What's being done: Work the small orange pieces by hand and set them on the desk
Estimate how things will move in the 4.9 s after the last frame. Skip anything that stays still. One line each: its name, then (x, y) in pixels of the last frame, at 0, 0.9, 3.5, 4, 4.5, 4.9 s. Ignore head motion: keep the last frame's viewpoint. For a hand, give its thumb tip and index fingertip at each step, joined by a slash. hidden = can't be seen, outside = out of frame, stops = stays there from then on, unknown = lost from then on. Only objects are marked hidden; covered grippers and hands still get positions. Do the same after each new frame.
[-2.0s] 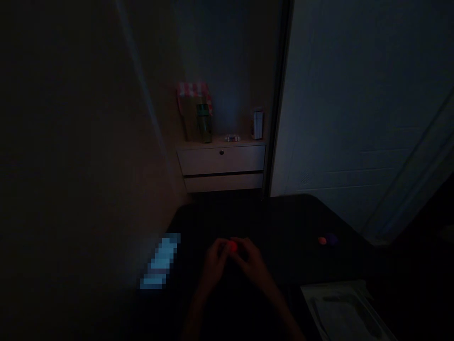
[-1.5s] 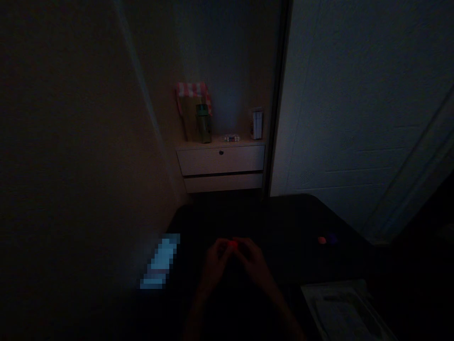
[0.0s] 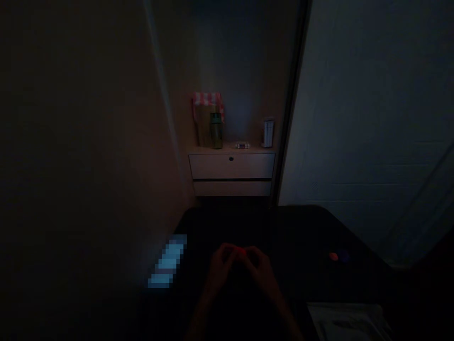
left hand: (239, 249)/(238, 249) (239, 252)/(241, 253) (205, 237)/(185, 230) (206, 235)/(188, 228) (212, 238)/(200, 228) (243, 240)/(246, 243)
right hand: (240, 253)/(239, 253) (240, 253)/(237, 252) (240, 252)/(237, 256) (240, 252)/(237, 255) (240, 251)/(238, 255) (247, 247)/(243, 244)

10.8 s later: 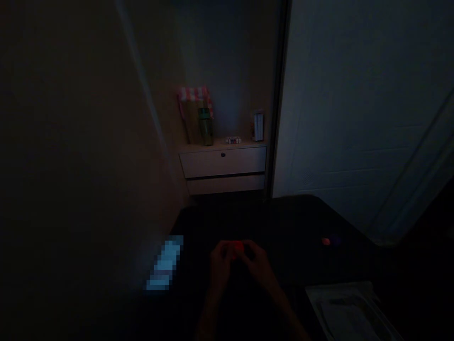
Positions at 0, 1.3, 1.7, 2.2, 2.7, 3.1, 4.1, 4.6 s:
red-orange clay piece: (236, 248) (240, 245) (242, 246) (242, 246) (242, 244) (244, 243) (238, 243) (240, 244)
right hand: (237, 248)/(236, 245) (243, 242)/(243, 246) (245, 240)/(245, 248) (246, 239)/(244, 246) (243, 243)/(242, 244) (244, 240)/(245, 242) (240, 248)/(240, 236) (247, 241)/(243, 243)

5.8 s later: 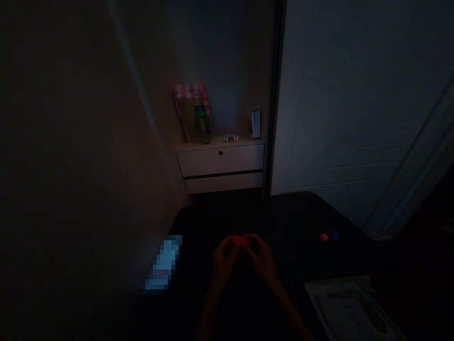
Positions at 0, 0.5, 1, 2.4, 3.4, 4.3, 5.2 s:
left hand: (238, 242)/(238, 239) (237, 242)/(238, 248) (238, 241)/(235, 234) (234, 245)/(237, 255) (234, 240)/(237, 236) (241, 246)/(242, 252) (237, 244)/(238, 240)
right hand: (242, 241)/(241, 239) (241, 244)/(238, 243) (243, 240)/(241, 233) (236, 251)/(234, 236) (241, 243)/(238, 233) (239, 250)/(233, 242) (238, 246)/(235, 239)

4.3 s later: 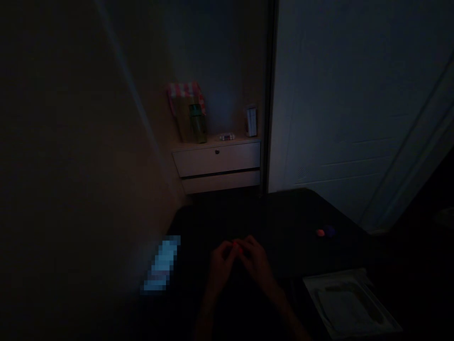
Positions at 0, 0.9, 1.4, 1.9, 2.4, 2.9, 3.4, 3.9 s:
left hand: (239, 244)/(240, 250) (234, 243)/(236, 239) (236, 244)/(236, 241) (232, 241)/(234, 240) (235, 242)/(237, 240) (235, 241)/(236, 243) (233, 240)/(234, 242) (230, 240)/(230, 238)
right hand: (237, 249)/(230, 241) (236, 245)/(232, 238) (237, 245)/(236, 244) (239, 241)/(237, 240) (237, 244)/(234, 241) (238, 242)/(235, 244) (242, 241)/(240, 244) (247, 235)/(245, 232)

